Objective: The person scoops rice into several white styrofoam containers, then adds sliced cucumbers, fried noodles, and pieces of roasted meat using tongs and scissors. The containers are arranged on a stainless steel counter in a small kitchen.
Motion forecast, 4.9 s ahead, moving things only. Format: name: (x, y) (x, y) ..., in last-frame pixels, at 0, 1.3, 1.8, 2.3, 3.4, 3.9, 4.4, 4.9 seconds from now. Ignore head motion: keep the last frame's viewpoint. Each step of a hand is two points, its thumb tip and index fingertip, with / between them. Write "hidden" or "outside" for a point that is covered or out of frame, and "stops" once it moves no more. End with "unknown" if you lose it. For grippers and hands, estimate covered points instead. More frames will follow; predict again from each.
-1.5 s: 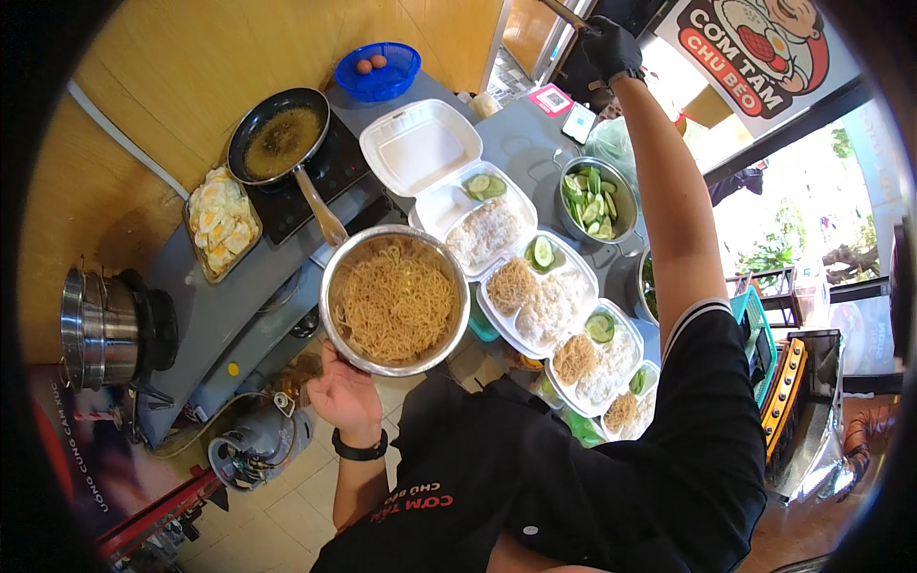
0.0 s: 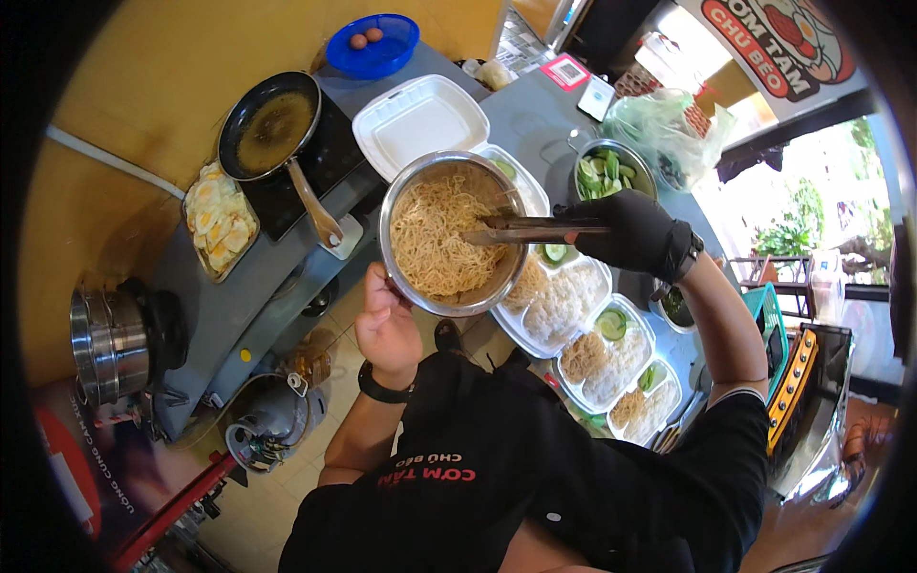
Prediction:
steel bowl of shredded noodles: (453, 233) (422, 263) (395, 276) (391, 275) (406, 270) (388, 275) (391, 273) (405, 243)
metal tongs: (530, 229) (515, 226) (503, 183) (481, 184) (489, 236) (510, 162) (487, 184) (516, 189)
clump of shredded noodles: hidden (434, 219) (449, 187) (445, 211) (445, 211) (445, 211) (445, 211) hidden
small clump of shredded noodles: hidden hidden hidden hidden (398, 231) (444, 160) (445, 189) hidden
left hand: (371, 309)/(395, 262) (348, 310)/(372, 284) (332, 325)/(353, 305) (338, 327)/(356, 303) (342, 320)/(363, 296) (333, 323)/(352, 305) (330, 323)/(349, 310) (332, 287)/(356, 264)
right hand: (582, 243)/(563, 220) (590, 271)/(572, 237) (564, 208)/(537, 180) (531, 193)/(508, 167) (564, 258)/(536, 233) (568, 186)/(546, 158) (526, 191)/(514, 173) (555, 210)/(542, 186)

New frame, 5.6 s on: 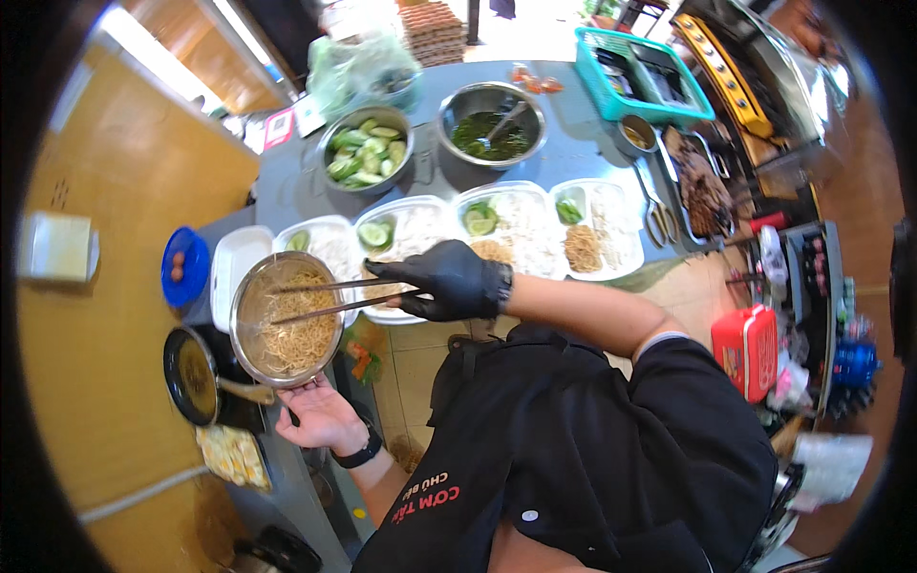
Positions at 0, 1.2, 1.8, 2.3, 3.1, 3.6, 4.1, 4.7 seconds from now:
steel bowl of shredded noodles: (287, 318) (578, 125) (594, 126) stops
metal tongs: (344, 297) (645, 147) (633, 162) (594, 225) (660, 229) (660, 228) (652, 239) (665, 232)
gold-handled kitchen scissors: (655, 209) (655, 209) (655, 209) (647, 204) (676, 265) (729, 261) (721, 259) (732, 258)
left hand: (276, 410)/(278, 371) (548, 147)/(555, 146) (581, 162)/(590, 172) (599, 260)/(598, 265) (654, 249)/(640, 251) (657, 247)/(643, 248) (650, 260)/(635, 263) (659, 250)/(650, 260)
right hand: (402, 302)/(378, 267) (665, 191)/(663, 173) (647, 205)/(647, 187) (643, 233)/(647, 225) (679, 277)/(674, 281) (730, 279)/(739, 272) (724, 277)/(730, 268) (733, 275)/(740, 273)

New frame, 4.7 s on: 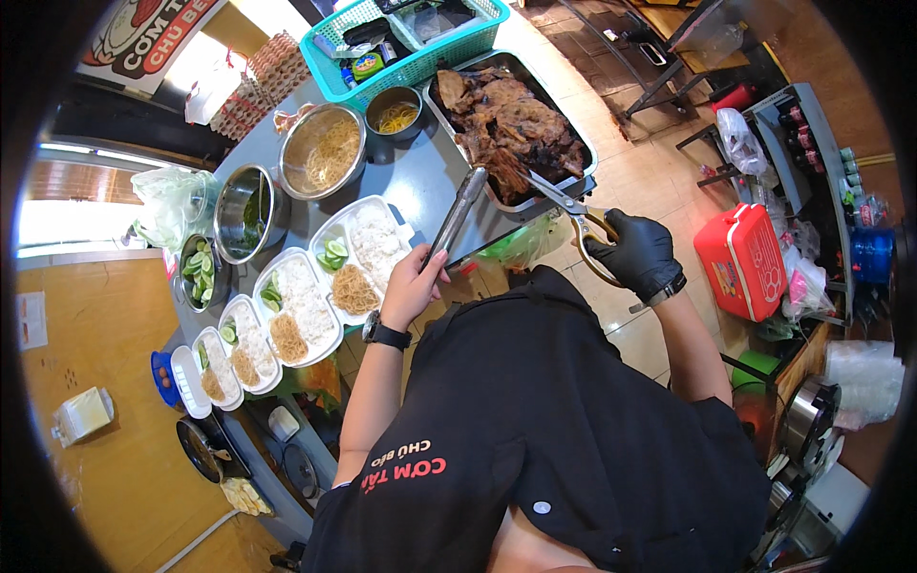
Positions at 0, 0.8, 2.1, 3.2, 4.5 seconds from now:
metal tongs: (454, 222) (475, 226) (464, 222) (443, 226) (434, 221)
gold-handled kitchen scissors: (580, 213) (583, 200) (542, 237) (532, 229) (539, 248)
bone-in pork chop with grill marks: (500, 166) (499, 152) (489, 152) (478, 178) (464, 168)
left hand: (442, 255)/(444, 265) (462, 250)/(477, 260) (448, 246)/(463, 261) (422, 249)/(427, 266) (424, 254)/(437, 270)
right hand: (586, 240)/(609, 227) (579, 213)/(592, 235) (540, 243)/(542, 276) (532, 224)/(523, 251) (548, 257)/(528, 272)

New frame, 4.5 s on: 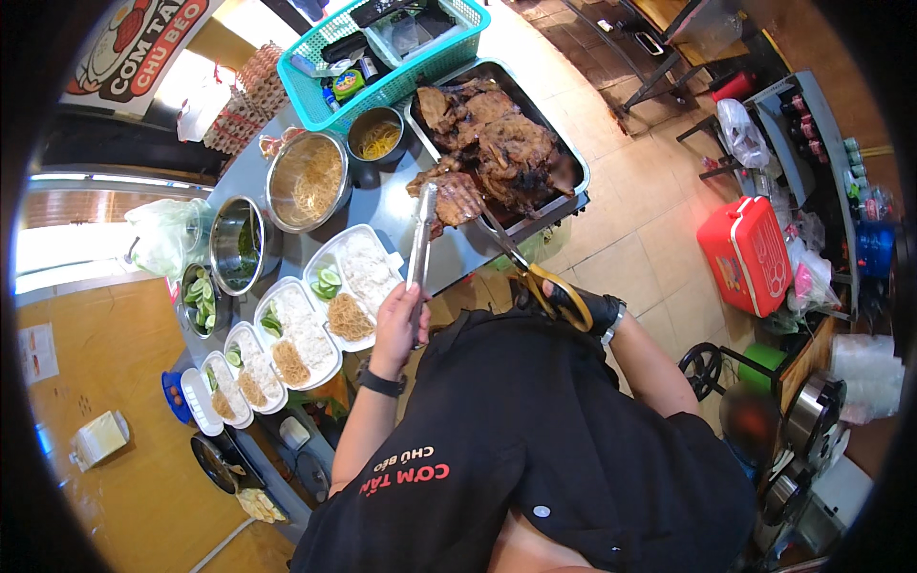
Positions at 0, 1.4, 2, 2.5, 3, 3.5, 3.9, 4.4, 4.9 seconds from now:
metal tongs: (421, 251) (340, 349) (339, 336) (344, 333) stops
gold-handled kitchen scissors: (530, 269) (477, 288) (489, 285) (480, 277) stops
bone-in pork chop with grill marks: (449, 195) (350, 296) (354, 282) (356, 278) (356, 280) (359, 280) (360, 282) stops
left hand: (412, 286)/(427, 299) (343, 384)/(358, 392) (343, 373)/(358, 380) (345, 367)/(364, 375) (349, 371)/(366, 379) (352, 370)/(368, 378) stops
right hand: (538, 282)/(521, 293) (477, 303)/(489, 310) (488, 304)/(496, 309) (480, 292)/(493, 310) (482, 296)/(490, 305) (480, 298)/(493, 308) stops

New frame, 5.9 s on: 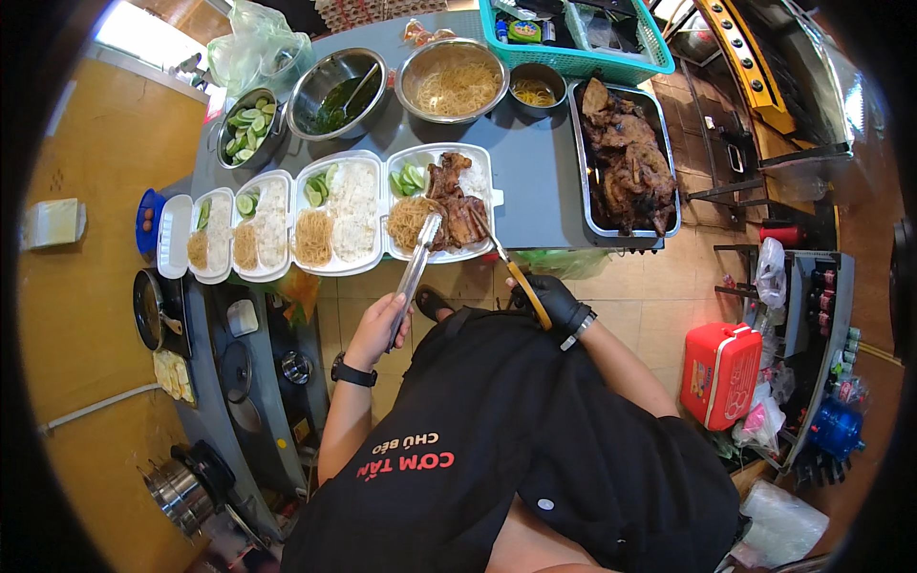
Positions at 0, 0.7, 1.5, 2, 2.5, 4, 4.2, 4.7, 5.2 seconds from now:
metal tongs: (414, 269) (422, 260) (589, 202) (582, 210) (569, 224) (549, 171) (549, 172) (603, 155) (613, 177)
gold-handled kitchen scissors: (513, 268) (529, 271) (657, 259) (652, 245) (614, 259) (623, 220) (589, 240) (662, 255) (647, 237)
bone-in pork chop with grill marks: (457, 205) (475, 188) stops
left hand: (402, 295)/(409, 312) (410, 299)/(401, 315) (567, 230)/(540, 230) (564, 234)/(539, 241) (552, 247)/(532, 263) (531, 195)/(510, 208) (538, 198)/(515, 208) (586, 172)/(559, 168) (590, 206)/(566, 200)
right hand: (508, 286)/(511, 296) (528, 284)/(539, 306) (654, 269)/(638, 294) (644, 256)/(641, 280) (613, 275)/(609, 293) (612, 223)/(606, 249) (589, 248)/(579, 273) (659, 262)/(641, 288) (645, 242)/(627, 254)

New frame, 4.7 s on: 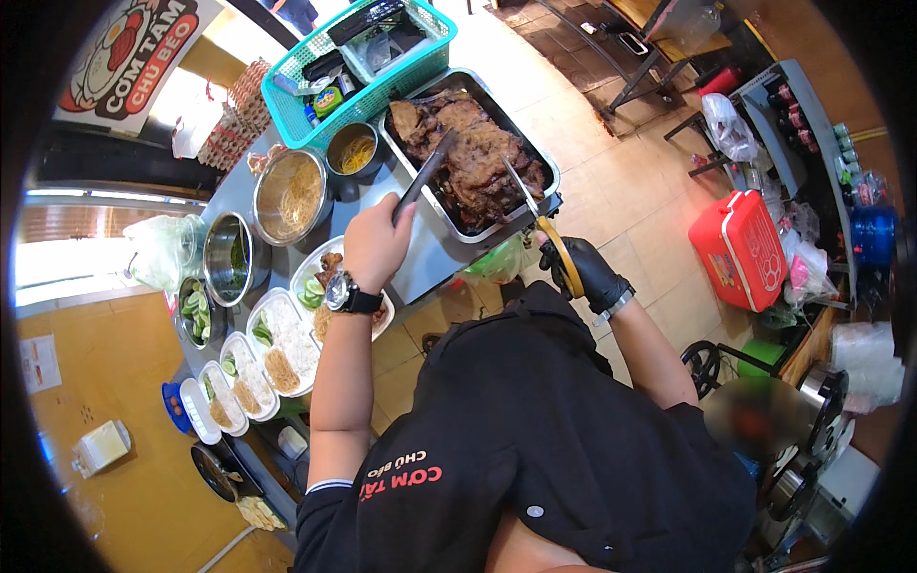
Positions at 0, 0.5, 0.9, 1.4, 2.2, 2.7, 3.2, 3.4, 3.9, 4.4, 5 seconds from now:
metal tongs: (423, 178) (437, 194) (449, 188) (426, 182) (441, 190) (456, 212) (419, 228) (421, 225) (416, 228) (427, 253) (406, 222)
gold-handled kitchen scissors: (543, 223) (522, 214) (519, 215) (517, 215) (551, 228) (541, 238) (519, 238) (523, 248) (510, 249) (521, 270) (522, 238)
broad flat grilled pork chop: (486, 156) (486, 156) (486, 156) (486, 156) (495, 154) (482, 162) (480, 163) (480, 163) (480, 167) (482, 200) (441, 201)
left hand: (414, 207)/(393, 218) (427, 239)/(407, 246) (436, 219)/(417, 224) (422, 223)/(408, 230) (422, 236)/(405, 247) (428, 243)/(412, 241) (408, 263)/(412, 281) (409, 261)/(414, 281) (403, 262)/(411, 280) (412, 277)/(423, 297) (385, 261)/(399, 283)
right hand: (539, 236)/(544, 267) (520, 221)/(514, 243) (520, 225)/(510, 241) (519, 226)/(508, 238) (563, 235)/(543, 254) (560, 244)/(528, 254) (530, 249)/(519, 273) (536, 254)/(512, 272) (519, 258)/(501, 272) (521, 283)/(525, 307) (520, 260)/(524, 272)

